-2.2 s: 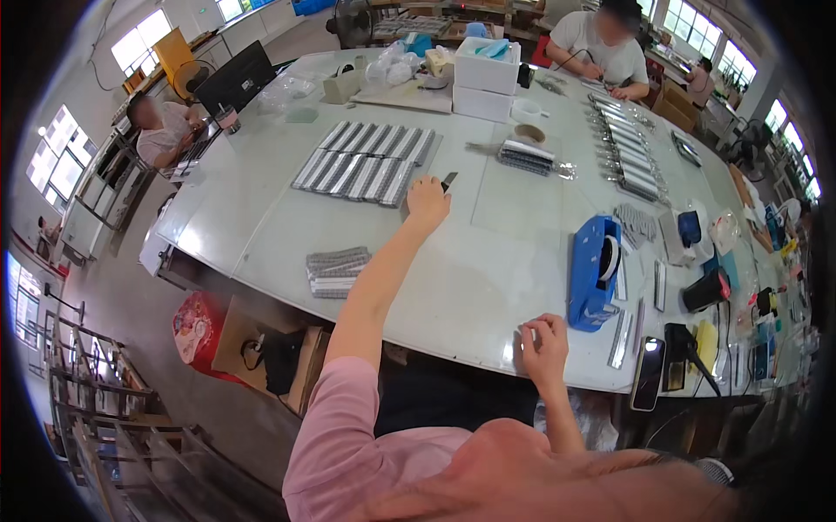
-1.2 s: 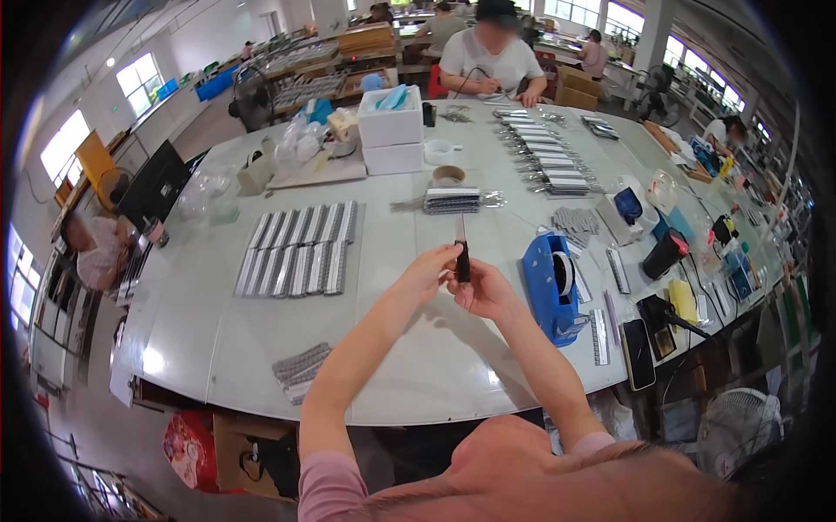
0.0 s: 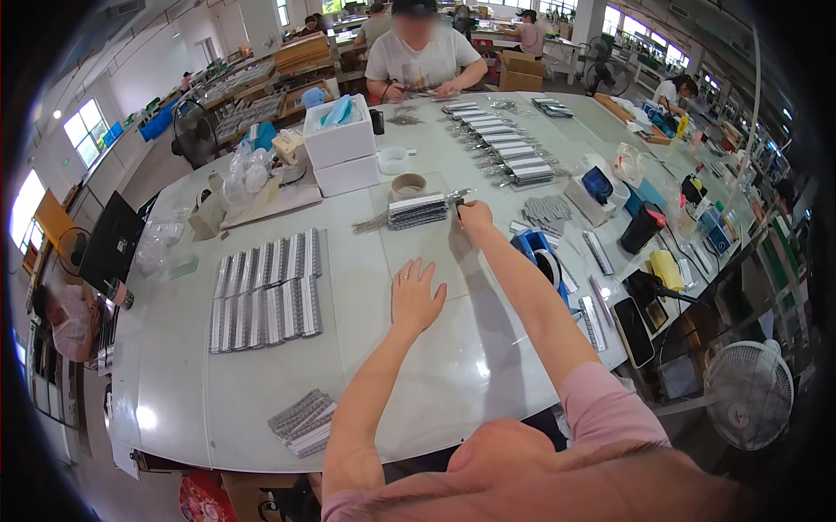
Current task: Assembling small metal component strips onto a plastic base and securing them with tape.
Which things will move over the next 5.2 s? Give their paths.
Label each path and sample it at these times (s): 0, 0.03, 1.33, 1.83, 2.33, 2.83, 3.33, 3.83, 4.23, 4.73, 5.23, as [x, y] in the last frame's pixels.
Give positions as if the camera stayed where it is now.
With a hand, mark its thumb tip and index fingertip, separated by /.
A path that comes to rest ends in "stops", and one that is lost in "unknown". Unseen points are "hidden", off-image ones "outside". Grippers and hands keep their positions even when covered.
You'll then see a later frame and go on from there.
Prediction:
small knife with black handle: [461, 204] [463, 202] [397, 254] [373, 244] [361, 225] [361, 301] stops
left hand: [443, 287]/[431, 265] [444, 287]/[432, 264] [400, 242]/[415, 247] [373, 245]/[381, 253] [358, 225]/[368, 242] [371, 266]/[352, 267] [392, 204]/[372, 196] [366, 192]/[384, 200] [383, 223]/[369, 205] [395, 218]/[381, 201] [401, 217]/[379, 194]
right hand: [460, 208]/[457, 211] [460, 206]/[460, 209] [408, 252]/[410, 251] [395, 216]/[398, 214] [378, 229]/[380, 208] [377, 204]/[380, 197] [378, 196]/[378, 192] [377, 211]/[371, 203] [355, 185]/[354, 186] [379, 207]/[377, 203] [383, 204]/[370, 193]

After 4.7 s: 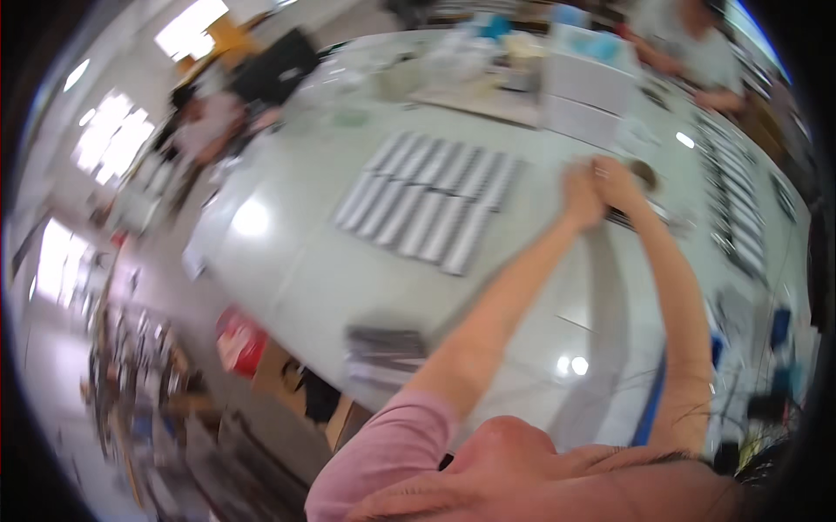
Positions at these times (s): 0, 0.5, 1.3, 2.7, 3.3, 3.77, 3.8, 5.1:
stack of grey strips with wire leads: [630, 217] [630, 217] [630, 217] [624, 214] [618, 258] [599, 326] [597, 329] [586, 360]
left hand: [598, 193]/[594, 165] [605, 197]/[595, 157] [597, 177]/[585, 155] [591, 181]/[594, 153] [585, 226]/[597, 194] [569, 284]/[589, 256] [569, 285]/[588, 257] [534, 337]/[549, 299]
right hand: [589, 172]/[589, 166] [596, 171]/[587, 150] [662, 226]/[677, 254] [666, 207]/[666, 209] [663, 255]/[665, 251] [646, 322]/[648, 320] [645, 324]/[646, 321] [630, 373]/[633, 362]

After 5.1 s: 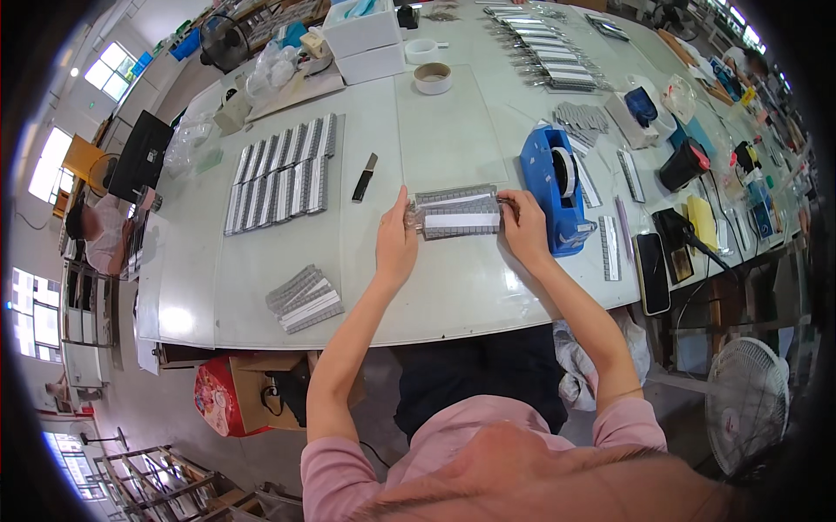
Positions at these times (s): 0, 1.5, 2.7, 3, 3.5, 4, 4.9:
stack of grey strips with wire leads: [457, 213] [461, 230] stops
grey strip with white band: [461, 224] [461, 272] [468, 306] stops
left hand: [409, 223]/[400, 187] [480, 344]/[487, 321] [499, 348]/[498, 313] [499, 349]/[500, 314] [500, 347]/[495, 308] [494, 346]/[481, 308] [490, 348]/[480, 310]
right hand: [506, 205]/[502, 195] [479, 295]/[470, 277] [530, 312]/[525, 299] [518, 315]/[511, 300] [517, 319]/[509, 300] [521, 315]/[508, 298] [468, 304]/[470, 290]

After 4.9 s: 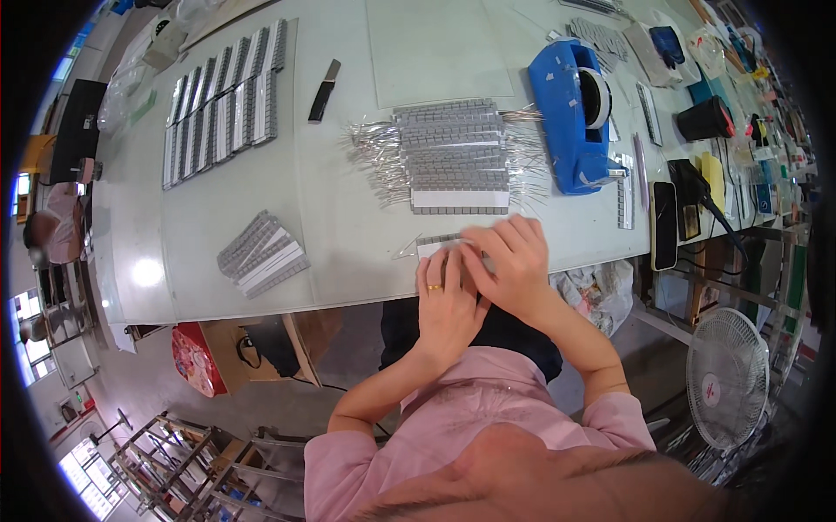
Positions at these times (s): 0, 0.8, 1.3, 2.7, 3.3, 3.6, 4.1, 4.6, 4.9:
grey strip with white band: [457, 245] [461, 245] [471, 242] [465, 244] [467, 244] [468, 246] [345, 270] [274, 268] [274, 268]
grey strip with white band: [460, 201] [460, 201] [460, 201] [460, 201] [460, 201] [460, 201] [461, 202] [459, 244] [458, 248]
left hand: [485, 292]/[475, 250] [481, 293]/[473, 251] [484, 290]/[474, 248] [484, 293]/[474, 249] [482, 292]/[476, 249] [475, 286]/[467, 246] [330, 286]/[334, 267] [351, 299]/[350, 283] [488, 302]/[486, 271]
right hand: [465, 248]/[468, 232] [480, 241]/[491, 239] [515, 236]/[521, 231] [499, 254]/[503, 248] [494, 245]/[511, 220] [506, 226]/[525, 201] [479, 215]/[473, 198] [479, 254]/[470, 240] [523, 277]/[523, 267]

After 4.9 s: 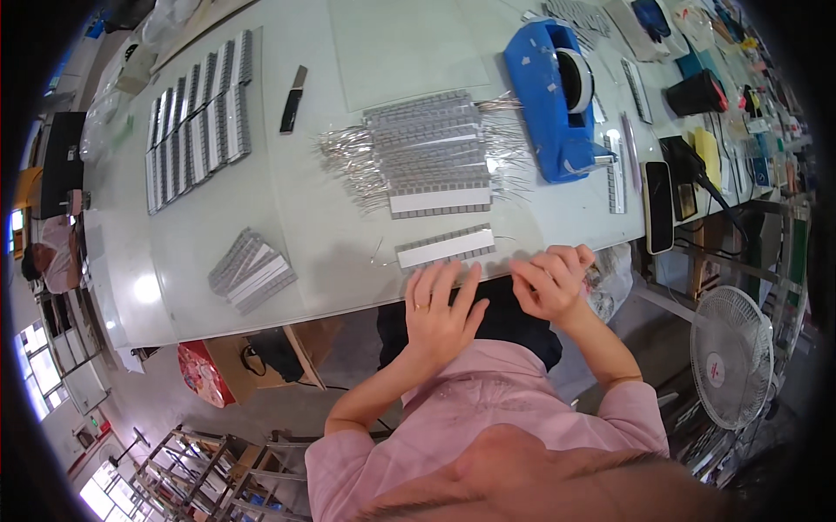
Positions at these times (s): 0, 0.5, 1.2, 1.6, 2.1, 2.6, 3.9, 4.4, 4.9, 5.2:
grey strip with white band: [445, 247] [445, 246] [443, 247] [441, 248] [439, 250] [442, 246] [445, 246] [442, 249] [443, 246] [447, 278]
left hand: [480, 299]/[475, 268] [481, 290]/[475, 251] [483, 291]/[464, 251] [474, 288]/[460, 248] [475, 286]/[456, 251] [466, 286]/[454, 248] [466, 288]/[452, 246] [467, 290]/[453, 249] [464, 286]/[454, 248] [443, 291]/[446, 269]
right hand: [514, 272]/[513, 263] [500, 252]/[496, 239] [496, 252]/[491, 237] [467, 250]/[468, 236] [436, 239]/[448, 236] [463, 243]/[473, 238] [557, 217]/[561, 215] [478, 250]/[481, 246] [477, 231]/[489, 191] [475, 215]/[476, 190]

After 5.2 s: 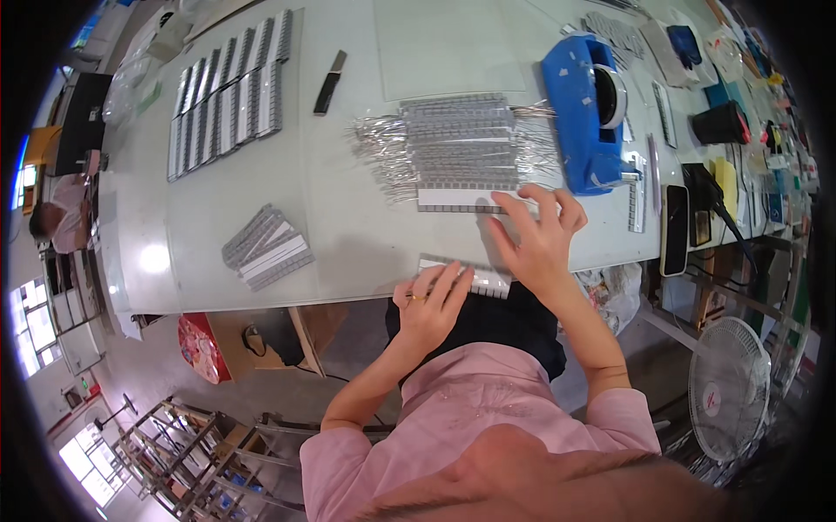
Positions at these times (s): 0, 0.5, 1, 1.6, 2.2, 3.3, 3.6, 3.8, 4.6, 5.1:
grey strip with white band: [465, 277] [278, 266] stops
grey strip with white band: [466, 198] [469, 214] [467, 251] [466, 252] [467, 249] [469, 249] [469, 247] [473, 245] [467, 249] [464, 248]
left hand: [457, 290]/[464, 268] [271, 277]/[267, 253] [475, 307]/[479, 274] [491, 294]/[491, 256] [494, 297]/[493, 256] [488, 299]/[490, 253] [487, 297]/[482, 255] [486, 292]/[481, 254] [485, 293]/[483, 254] [482, 292]/[477, 250]
right hand: [499, 218]/[503, 192] [494, 236]/[481, 222] [514, 279]/[506, 263] [560, 265]/[558, 257] [518, 261]/[517, 249] [501, 269]/[499, 250] [487, 263]/[493, 248] [427, 259]/[437, 245] [494, 249]/[504, 244] [632, 179]/[636, 171]

